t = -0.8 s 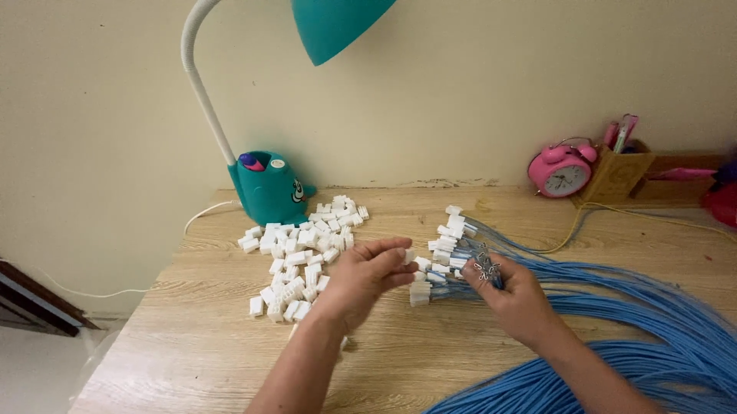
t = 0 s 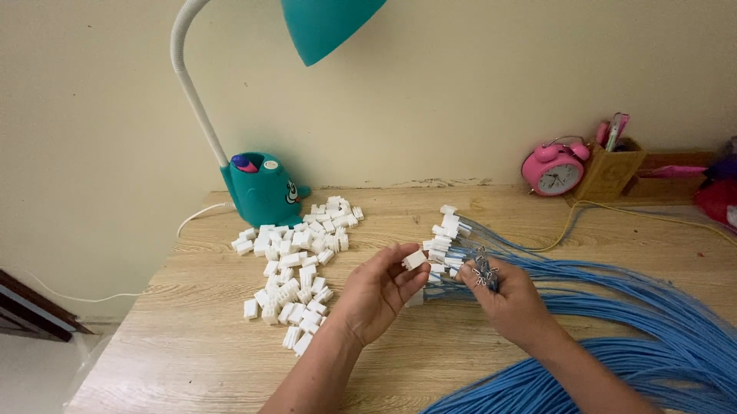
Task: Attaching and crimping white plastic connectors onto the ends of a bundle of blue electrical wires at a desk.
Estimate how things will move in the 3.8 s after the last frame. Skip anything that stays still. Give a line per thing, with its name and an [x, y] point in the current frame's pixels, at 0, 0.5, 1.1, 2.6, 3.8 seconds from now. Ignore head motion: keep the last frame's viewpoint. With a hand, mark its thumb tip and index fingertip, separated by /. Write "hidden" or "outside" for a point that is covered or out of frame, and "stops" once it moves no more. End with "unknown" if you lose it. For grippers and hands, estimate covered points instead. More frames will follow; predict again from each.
white plastic connector: [415, 260] [424, 264] hidden [424, 270] [438, 272]
bundle of blue wires with metal terminals: [485, 274] [478, 279] [475, 284] [481, 276] [462, 288]
left hand: [402, 249]/[416, 247] [419, 267]/[423, 251] [421, 264]/[419, 262] [415, 267]/[426, 258] [430, 269]/[432, 264]
right hand: [462, 270]/[457, 281] [457, 278]/[457, 290] [453, 285]/[450, 290] [457, 280]/[454, 282] [455, 292]/[460, 298]

